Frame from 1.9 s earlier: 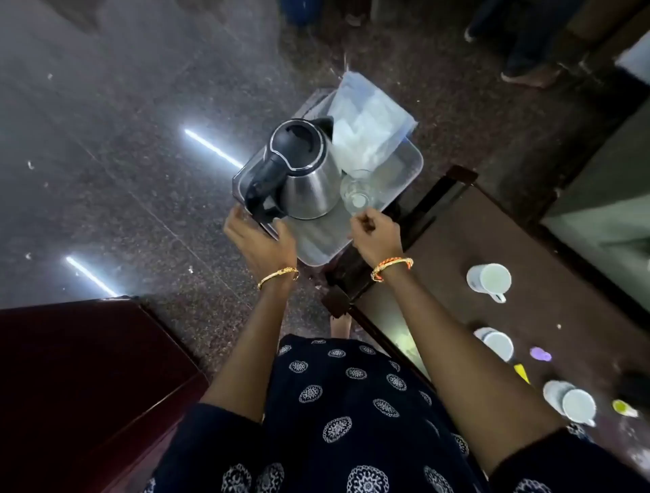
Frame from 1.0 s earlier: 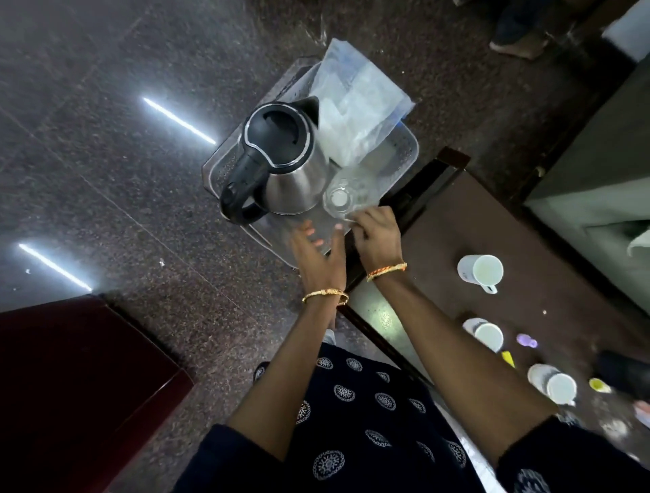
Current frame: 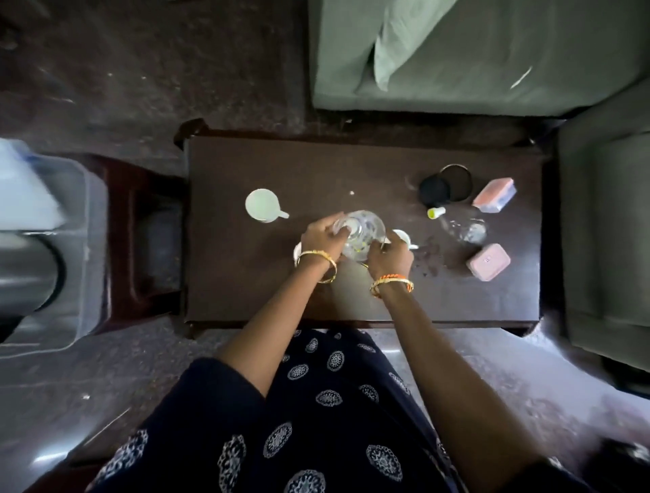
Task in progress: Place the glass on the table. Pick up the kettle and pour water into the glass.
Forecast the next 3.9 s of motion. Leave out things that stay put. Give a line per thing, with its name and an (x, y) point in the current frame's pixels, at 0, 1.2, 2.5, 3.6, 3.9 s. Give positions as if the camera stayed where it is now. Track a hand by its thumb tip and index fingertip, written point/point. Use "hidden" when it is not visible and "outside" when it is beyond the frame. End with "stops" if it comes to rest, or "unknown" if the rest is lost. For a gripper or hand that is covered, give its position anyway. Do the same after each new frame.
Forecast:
clear drinking glass: (361, 234) (395, 186) stops
steel kettle with black handle: (22, 276) (22, 276) (18, 266) (273, 251) (379, 243)
left hand: (347, 229)/(345, 215) (323, 218)/(315, 215) (3, 347)/(17, 352) (191, 275)/(199, 269) (322, 240)/(324, 235)
right hand: (380, 240)/(380, 241) (358, 222)/(361, 221) outside (234, 262)/(265, 304) (397, 222)/(399, 268)

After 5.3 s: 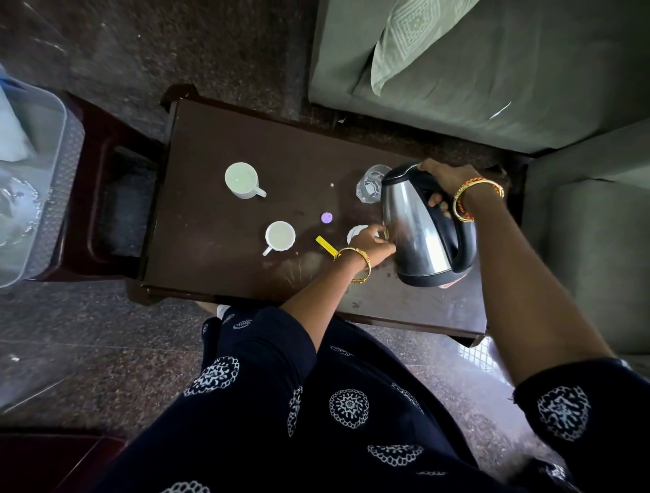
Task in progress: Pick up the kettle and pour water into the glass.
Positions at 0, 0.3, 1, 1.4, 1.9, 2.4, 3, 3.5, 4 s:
steel kettle with black handle: (422, 226) (429, 230) (441, 235) (443, 234) (441, 234) (421, 239) (341, 244) (54, 207) outside
left hand: (391, 247)/(394, 239) (393, 248)/(395, 239) (402, 250)/(405, 240) (404, 253)/(406, 241) (400, 254)/(405, 243) (385, 257)/(388, 246) (279, 242)/(284, 244) outside outside
right hand: (417, 164)/(426, 193) (422, 167)/(431, 196) (432, 168)/(444, 194) (434, 167)/(445, 193) (432, 168)/(443, 193) (447, 192)/(443, 224) (372, 243)/(363, 268) outside/(48, 251) outside

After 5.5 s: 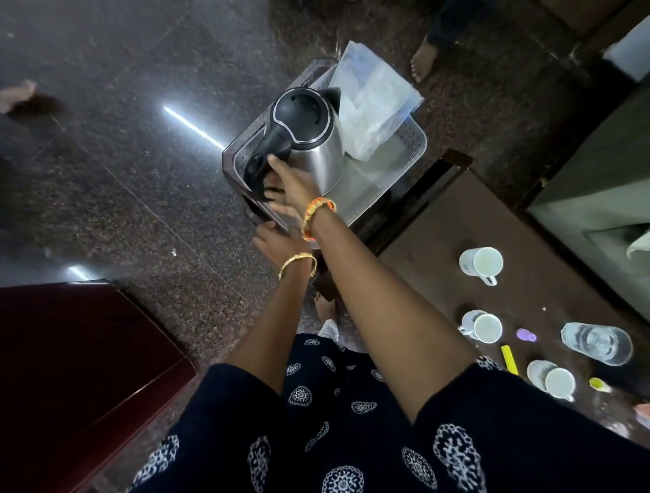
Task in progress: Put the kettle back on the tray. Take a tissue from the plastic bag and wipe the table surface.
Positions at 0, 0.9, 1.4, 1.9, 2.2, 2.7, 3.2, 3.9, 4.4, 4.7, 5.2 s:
steel kettle with black handle: (303, 142) (292, 162) stops
clear plastic bag with blue zipper: (372, 100) (384, 87) (453, 286) (501, 425) (532, 470) outside outside outside outside outside outside
left hand: (288, 231)/(275, 227) (390, 95)/(362, 109) (447, 278)/(442, 286) (481, 406)/(482, 407) (513, 443)/(509, 442) (563, 481)/(552, 473) (542, 455)/(542, 459) (563, 464)/(569, 474) (565, 476)/(565, 490) (547, 471)/(552, 487) (539, 468)/(539, 483)
right hand: (268, 159)/(263, 177) (388, 125)/(394, 134) (442, 332)/(442, 331) (531, 452)/(504, 432) (538, 468)/(533, 466) (559, 486)/(554, 487) outside outside (545, 489)/(549, 483) unknown

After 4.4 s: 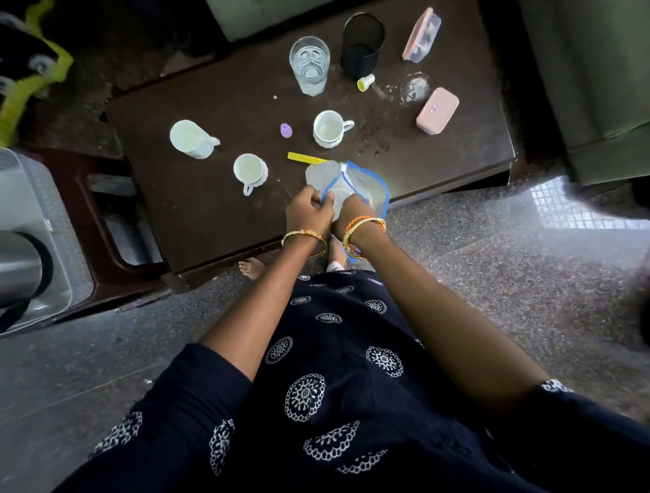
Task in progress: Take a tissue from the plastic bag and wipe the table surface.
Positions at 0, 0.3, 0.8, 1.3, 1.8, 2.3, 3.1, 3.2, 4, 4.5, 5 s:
clear plastic bag with blue zipper: (346, 193) (346, 206) (334, 209) (287, 203) (218, 221) (264, 215) (269, 211) stops
white paper tissues: hidden hidden hidden hidden (333, 172) (341, 191) (322, 145) (323, 145) (325, 134) (359, 100) (377, 64)
left hand: (329, 193)/(319, 207) (323, 205)/(317, 216) (320, 210)/(313, 223) (258, 218)/(264, 221) (213, 221)/(211, 225) (295, 202)/(285, 188) (278, 120)/(322, 121) (286, 113)/(324, 112) (314, 122)/(314, 123) (332, 87)/(336, 90) outside/(393, 11)

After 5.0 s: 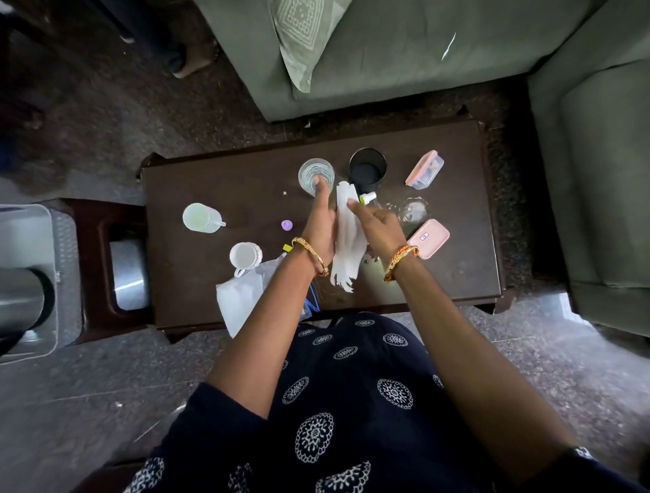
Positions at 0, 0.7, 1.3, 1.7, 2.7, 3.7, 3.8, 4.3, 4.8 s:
white paper tissues: (347, 234) (352, 236) (355, 238) (359, 238) (347, 230) (357, 227) (359, 226) (362, 228) (367, 230)
left hand: (318, 176)/(369, 196) (366, 229)/(360, 215) (365, 223)/(365, 212) (333, 211)/(351, 211) (324, 193)/(340, 209) (334, 233)/(346, 218) (340, 224)/(350, 214) (339, 216)/(346, 212) (353, 201)/(358, 208)
right hand: (346, 201)/(369, 228) (366, 201)/(352, 223) (364, 208)/(363, 222) (377, 206)/(372, 216) (324, 236)/(340, 233) (359, 221)/(364, 230) (364, 219)/(365, 226) (362, 226)/(365, 230) (368, 224)/(367, 227)

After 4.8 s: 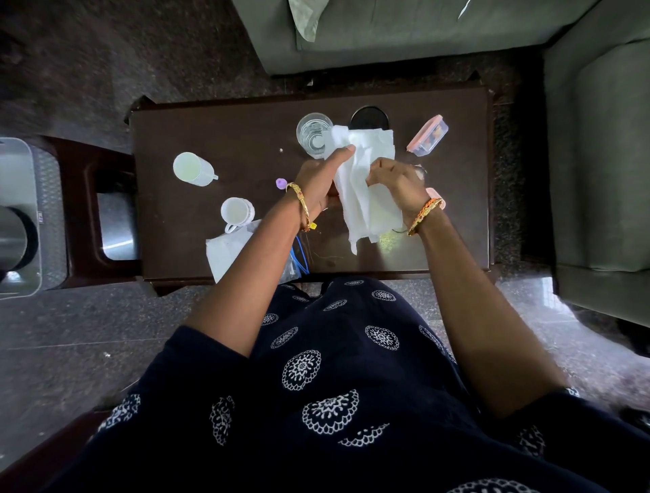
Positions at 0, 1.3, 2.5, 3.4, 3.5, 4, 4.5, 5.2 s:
white paper tissues: (364, 185) (355, 195) (375, 152) (370, 111) (370, 108) (368, 122) stops
left hand: (351, 152)/(356, 161) (323, 166)/(337, 175) (355, 175)/(342, 151) (362, 124)/(352, 112) (365, 123)/(349, 108) (355, 122)/(346, 123) (360, 145)/(349, 128) (247, 267)/(235, 257)
right hand: (365, 177)/(364, 181) (365, 181)/(390, 168) (373, 165)/(388, 148) (378, 111)/(374, 111) (376, 112)/(376, 110) (382, 128)/(381, 120) (379, 118)/(384, 116) (262, 256)/(262, 250)

